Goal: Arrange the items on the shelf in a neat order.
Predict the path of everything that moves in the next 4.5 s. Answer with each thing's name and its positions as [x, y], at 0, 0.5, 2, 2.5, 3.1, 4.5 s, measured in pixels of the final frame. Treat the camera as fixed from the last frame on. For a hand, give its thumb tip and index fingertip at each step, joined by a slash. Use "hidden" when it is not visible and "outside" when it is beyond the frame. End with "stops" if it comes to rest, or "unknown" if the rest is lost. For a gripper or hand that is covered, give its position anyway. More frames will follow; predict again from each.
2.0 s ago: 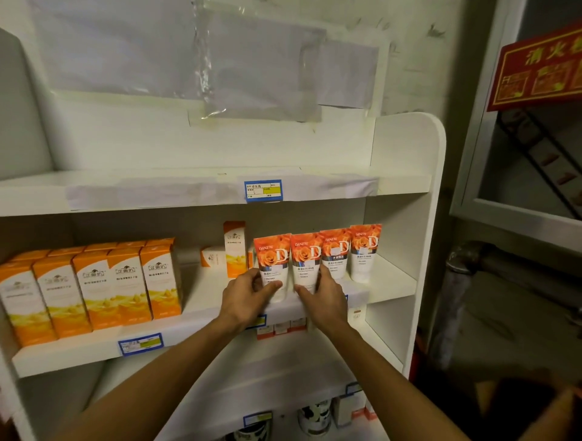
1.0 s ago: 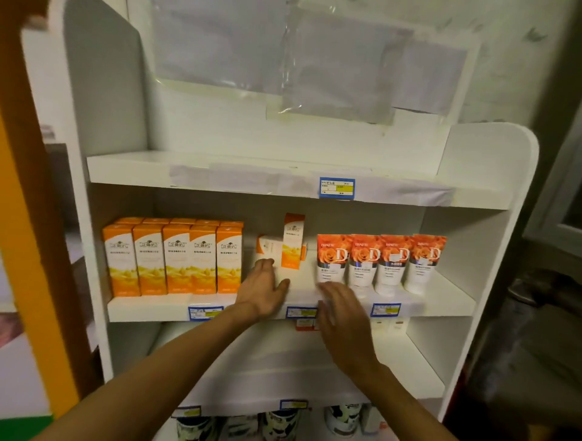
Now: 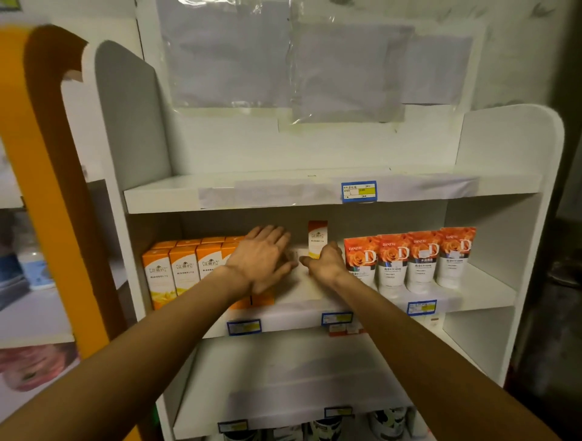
orange and white carton: [317, 242] [312, 240] [282, 260] [283, 259] [281, 263] hidden
orange and white carton: [298, 256] [298, 256] [304, 256] [305, 251] [298, 263] [283, 268]
orange and white carton: [263, 289] [263, 289] [263, 289] [263, 289] [263, 289] [259, 274]
left hand: [297, 259]/[290, 229] [273, 254]/[260, 228] [288, 248]/[280, 229] [291, 248]/[275, 238] [289, 252]/[284, 230] [281, 261]/[277, 234]
right hand: [299, 254]/[324, 243] [302, 237]/[326, 223] [309, 261]/[313, 248] [306, 257]/[315, 255] [289, 274]/[296, 256] [280, 279]/[282, 260]

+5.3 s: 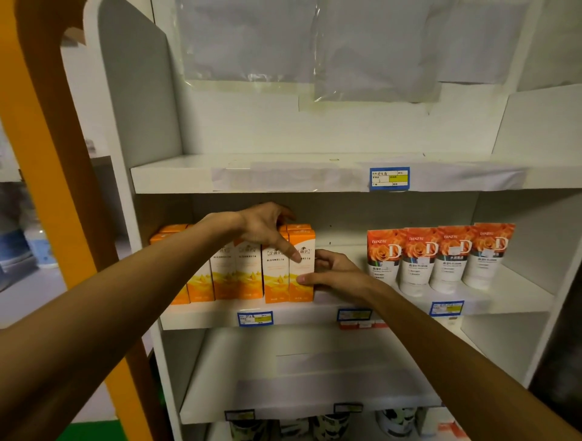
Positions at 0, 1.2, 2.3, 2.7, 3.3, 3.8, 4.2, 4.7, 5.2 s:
left hand: [299, 256]/[295, 217] [257, 259]/[259, 214] [254, 258]/[256, 237] [256, 257]/[255, 233] [247, 266]/[248, 228] [228, 257]/[232, 231] [222, 255]/[229, 236] [226, 261]/[231, 236] [226, 266]/[229, 237]
right hand: [300, 279]/[298, 257] [278, 242]/[293, 201] [261, 266]/[272, 234] [259, 265]/[271, 233] [251, 263]/[267, 230] [236, 259]/[248, 231] stops

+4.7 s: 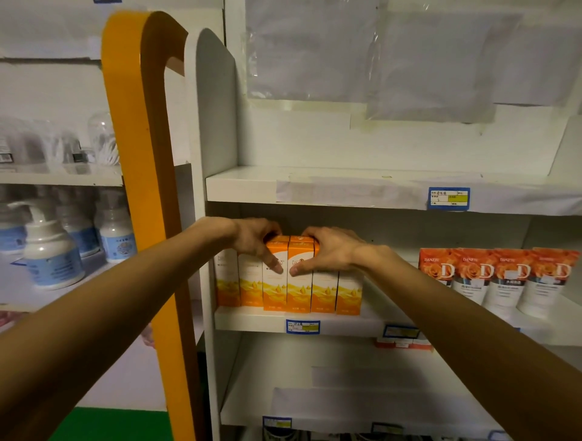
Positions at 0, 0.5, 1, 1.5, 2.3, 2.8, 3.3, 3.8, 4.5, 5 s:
left hand: [280, 269]/[283, 245] [281, 273]/[280, 245] [254, 273]/[262, 244] [253, 273]/[261, 248] [230, 272]/[252, 244] [231, 273]/[253, 247] [244, 278]/[258, 251] [246, 282]/[258, 252] [295, 279]/[299, 246] [294, 275]/[296, 245]
right hand: [290, 270]/[298, 241] [291, 270]/[298, 243] [269, 264]/[279, 236] [269, 264]/[278, 240] [269, 265]/[277, 240] [269, 265]/[277, 240] [270, 264]/[278, 243] [269, 268]/[276, 245] [358, 227]/[344, 254] [353, 234]/[342, 260]

